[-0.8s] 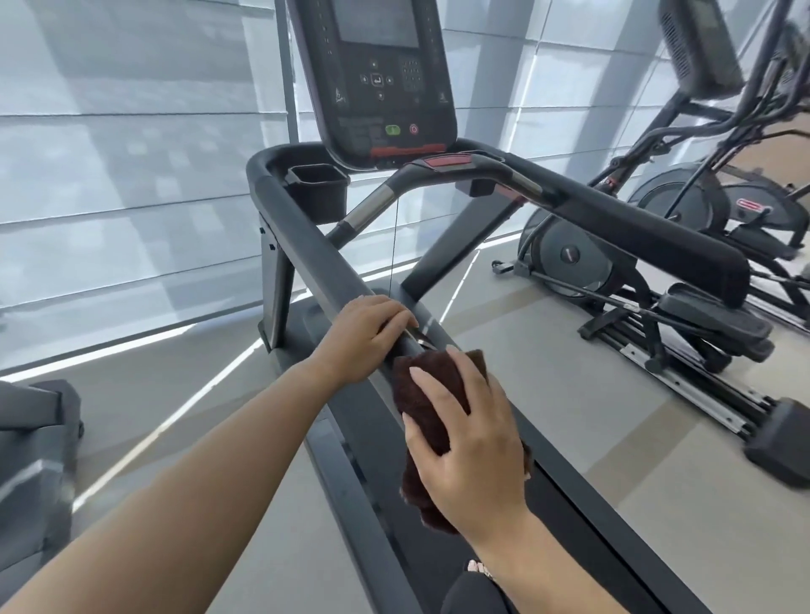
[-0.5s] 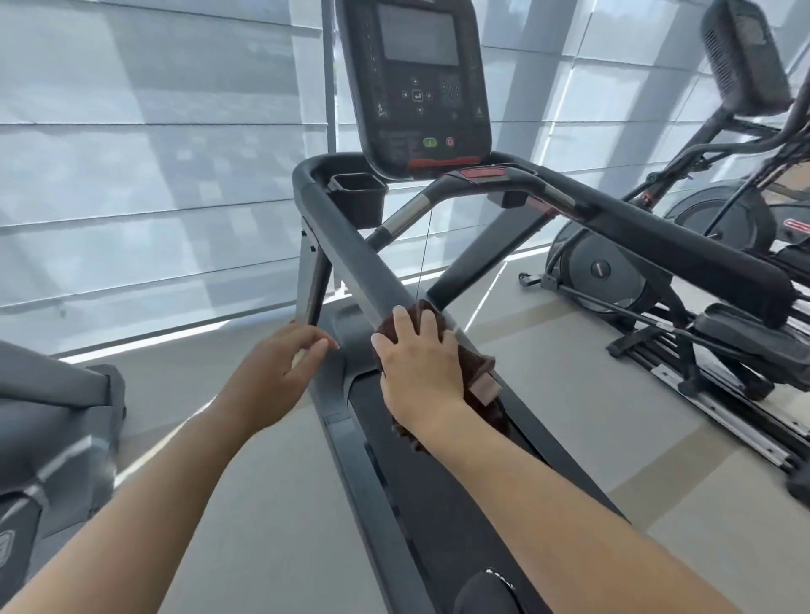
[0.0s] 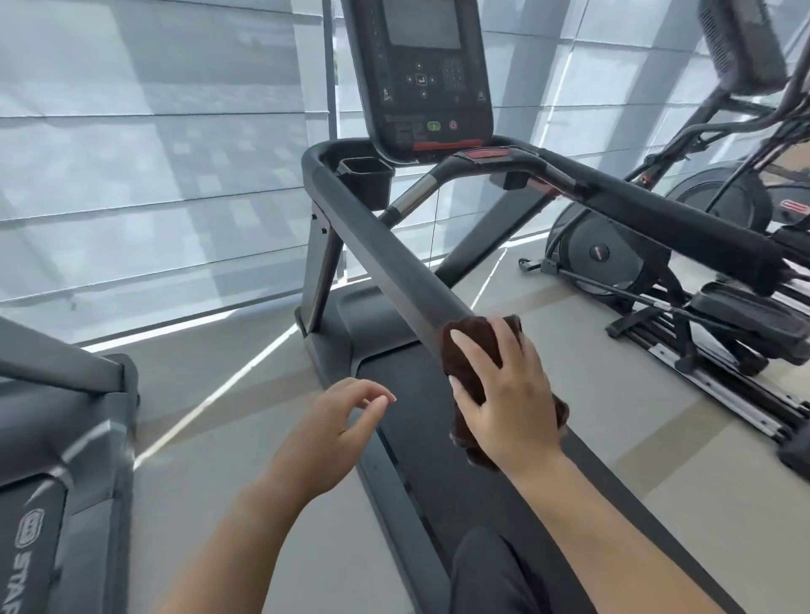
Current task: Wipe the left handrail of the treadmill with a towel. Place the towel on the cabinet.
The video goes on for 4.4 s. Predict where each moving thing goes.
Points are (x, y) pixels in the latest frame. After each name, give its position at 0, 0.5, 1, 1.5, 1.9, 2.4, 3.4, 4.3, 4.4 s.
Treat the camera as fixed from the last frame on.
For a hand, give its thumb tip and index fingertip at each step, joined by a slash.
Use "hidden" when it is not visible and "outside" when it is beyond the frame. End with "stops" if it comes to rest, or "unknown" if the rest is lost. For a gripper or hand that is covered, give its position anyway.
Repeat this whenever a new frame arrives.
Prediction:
brown towel: (491, 386) (517, 403) outside hidden hidden hidden hidden hidden hidden
left hand: (385, 399)/(397, 405) (435, 454)/(447, 461) outside unknown
right hand: (455, 378)/(460, 333) (531, 364)/(530, 343) outside unknown

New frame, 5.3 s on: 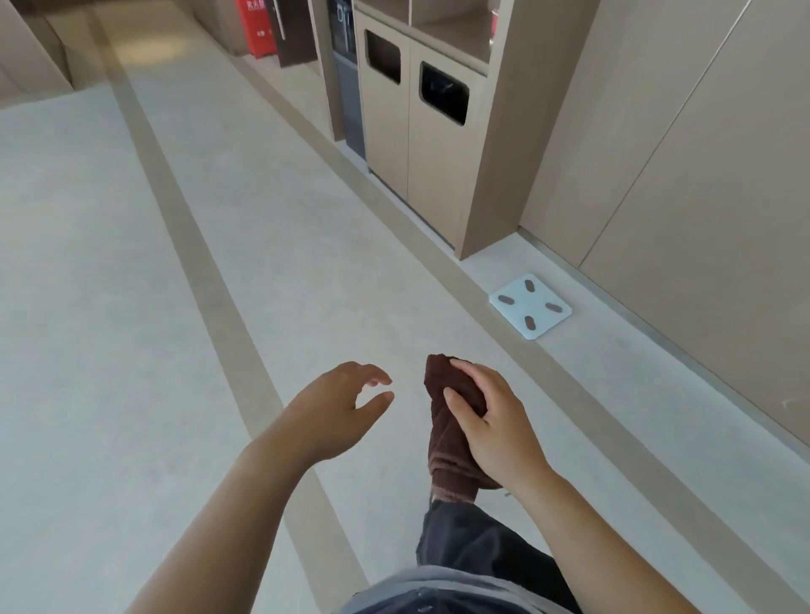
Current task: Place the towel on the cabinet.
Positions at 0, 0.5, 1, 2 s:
brown towel: (454, 427) (434, 180) (382, 84) outside
left hand: (391, 391)/(394, 379) (386, 154)/(388, 153) (349, 55)/(351, 54) outside
right hand: (448, 388)/(445, 360) (429, 160)/(429, 148) (378, 68)/(378, 60) outside

